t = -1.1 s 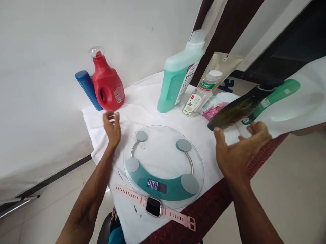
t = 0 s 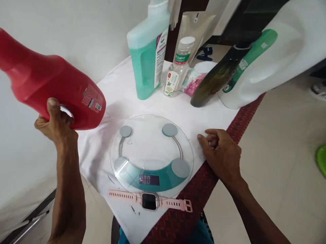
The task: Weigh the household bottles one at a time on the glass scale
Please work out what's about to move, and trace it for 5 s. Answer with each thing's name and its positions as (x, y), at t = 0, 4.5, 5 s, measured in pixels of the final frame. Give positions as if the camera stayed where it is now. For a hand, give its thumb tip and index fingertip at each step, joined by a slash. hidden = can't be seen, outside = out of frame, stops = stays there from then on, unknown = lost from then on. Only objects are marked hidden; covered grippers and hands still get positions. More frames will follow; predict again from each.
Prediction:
red detergent bottle: (56, 88) (180, 76) (180, 76)
blue motor oil bottle: hidden (58, 92) (77, 105)
left hand: (53, 93)/(56, 122) (66, 87)/(50, 91) unknown

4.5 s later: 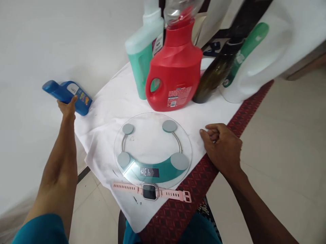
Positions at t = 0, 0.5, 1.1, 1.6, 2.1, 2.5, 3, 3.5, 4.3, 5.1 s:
blue motor oil bottle: (70, 96) (86, 105) (130, 130) (136, 128) (136, 128) (136, 128) (136, 128) (132, 128) (237, 92) (225, 89)
right hand: (200, 131)/(206, 130) (203, 130)/(206, 129) (201, 130)/(206, 129) (200, 130)/(205, 129) (199, 130)/(203, 129) (200, 131)/(204, 129) (172, 135)/(185, 117) (140, 139)/(142, 116) (221, 96)/(253, 91) (193, 135)/(204, 152)

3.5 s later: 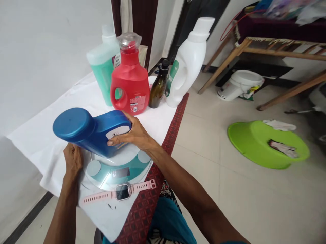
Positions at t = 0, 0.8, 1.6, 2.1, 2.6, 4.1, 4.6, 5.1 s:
red detergent bottle: (130, 83) (130, 83) (130, 83) (130, 80) (127, 74) (96, 119) (96, 119) (105, 121)
blue motor oil bottle: (99, 132) (170, 100) (164, 98) stops
left hand: (81, 138)/(82, 148) (77, 136)/(87, 140) (75, 134)/(86, 139) (126, 84)/(117, 91) (122, 79)/(114, 88) (59, 132)/(68, 146) (74, 138)/(73, 152) (86, 141)/(89, 141)
right hand: (107, 140)/(109, 121) (162, 103)/(177, 100) (151, 133)/(160, 145) (154, 131)/(162, 143) (154, 130)/(162, 142) (150, 131)/(158, 143) stops

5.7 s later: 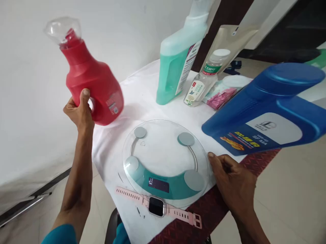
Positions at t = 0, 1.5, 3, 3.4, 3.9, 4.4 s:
red detergent bottle: (93, 85) (106, 89) stops
mint green liquid jug: (181, 60) (171, 61) (140, 102) (140, 102) (140, 102) (138, 99)
left hand: (87, 87)/(83, 107) (163, 56)/(152, 76) (120, 128)/(109, 139) (122, 130)/(112, 142) (116, 128)/(114, 137) (112, 119)/(119, 122)
right hand: (209, 151)/(215, 171) (221, 149)/(228, 172) (211, 153)/(219, 171) (209, 153)/(217, 171) (211, 153)/(220, 171) (211, 152)/(220, 170)

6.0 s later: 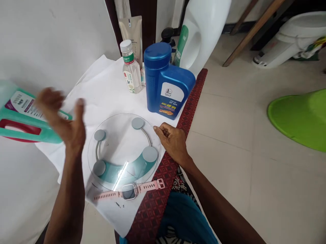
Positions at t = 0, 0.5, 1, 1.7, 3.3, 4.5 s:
blue motor oil bottle: (167, 83) (167, 83) (134, 80) (92, 136) (87, 130) (57, 110)
right hand: (154, 127)/(162, 137) (156, 126)/(164, 137) (155, 126)/(164, 137) (152, 126)/(160, 137) (130, 106)/(137, 112) (131, 107)/(136, 112)

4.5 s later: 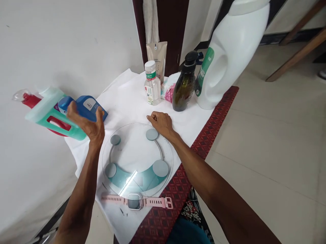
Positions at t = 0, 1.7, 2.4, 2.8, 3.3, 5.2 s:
dark olive pump bottle: (184, 87) (184, 87) (184, 87) (184, 87) (184, 87) (153, 84)
small clear bottle with white cap: (152, 85) (127, 133) (131, 127) (132, 130) (72, 131) (93, 129)
left hand: (101, 108)/(78, 102) (104, 142)/(116, 132) (87, 143)/(101, 138) (146, 144)/(125, 129) (89, 129)/(69, 131) (170, 94)/(151, 88)

